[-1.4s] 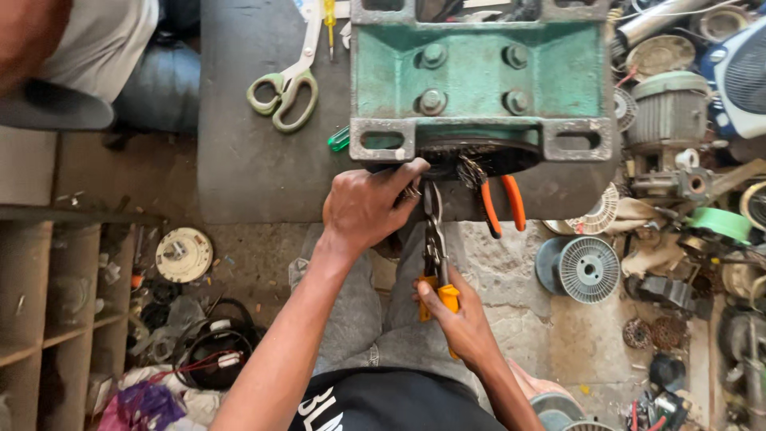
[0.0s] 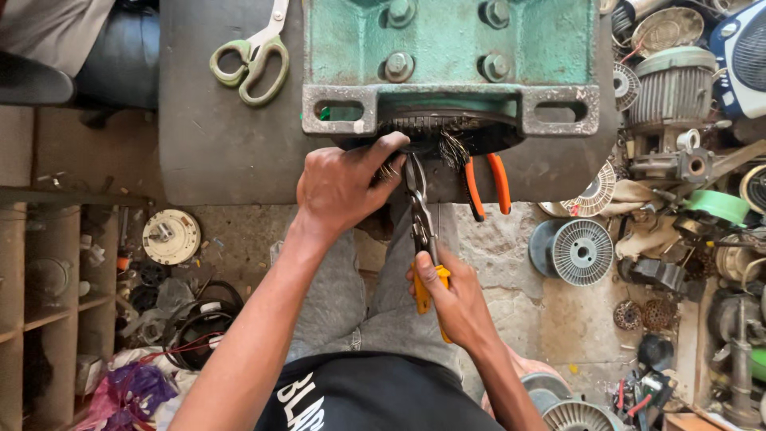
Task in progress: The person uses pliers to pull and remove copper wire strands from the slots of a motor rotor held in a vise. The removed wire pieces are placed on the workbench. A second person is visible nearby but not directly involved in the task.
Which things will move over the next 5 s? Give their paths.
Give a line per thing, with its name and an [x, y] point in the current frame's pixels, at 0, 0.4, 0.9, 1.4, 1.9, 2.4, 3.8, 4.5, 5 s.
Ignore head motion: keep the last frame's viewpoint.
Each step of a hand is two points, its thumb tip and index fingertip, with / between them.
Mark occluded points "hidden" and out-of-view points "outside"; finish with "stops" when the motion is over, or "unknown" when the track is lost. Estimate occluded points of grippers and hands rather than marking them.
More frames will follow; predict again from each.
yellow-handled metal snips: [426, 249] [432, 255] [417, 224] [414, 212] [402, 212] [413, 231] hidden [411, 228] [421, 203]
left hand: [399, 163]/[401, 138] [402, 164]/[402, 134] [403, 161]/[405, 130] [403, 151]/[408, 130] [399, 151]/[404, 123] [412, 160]/[402, 145] [402, 125]/[382, 127] [404, 131]/[391, 116] [405, 135]/[397, 126]
right hand: [421, 257]/[416, 267] [446, 244]/[423, 278] [402, 229]/[418, 218] [397, 221]/[408, 219] [377, 225]/[400, 209] [396, 243]/[400, 232] unknown

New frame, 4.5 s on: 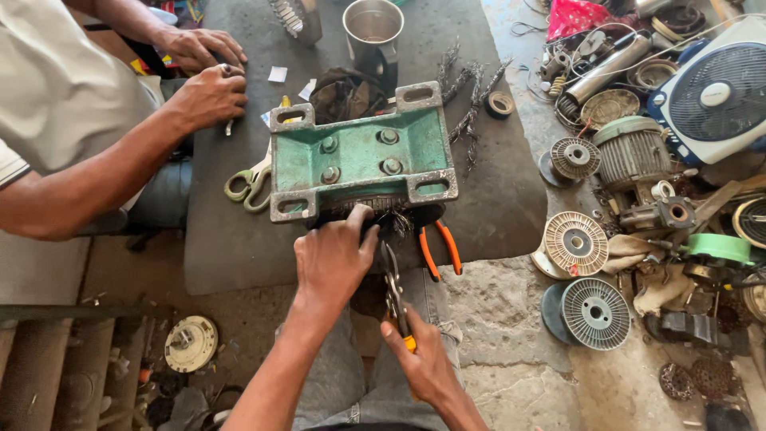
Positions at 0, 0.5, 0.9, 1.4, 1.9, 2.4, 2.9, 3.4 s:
yellow-handled metal snips: [397, 309] [402, 285] [406, 291] [409, 295] [437, 309] [409, 316] [409, 300] [422, 316]
left hand: [375, 228]/[364, 217] [375, 231]/[370, 225] [376, 236]/[372, 227] [377, 245]/[362, 240] [372, 242]/[366, 228] [376, 241]/[372, 230] stops
right hand: [384, 326]/[392, 309] [391, 299]/[407, 303] [396, 305]/[413, 312] [401, 310]/[417, 319] [425, 318]/[423, 318] [400, 325]/[412, 338] [398, 313]/[415, 330] [410, 333]/[424, 343]

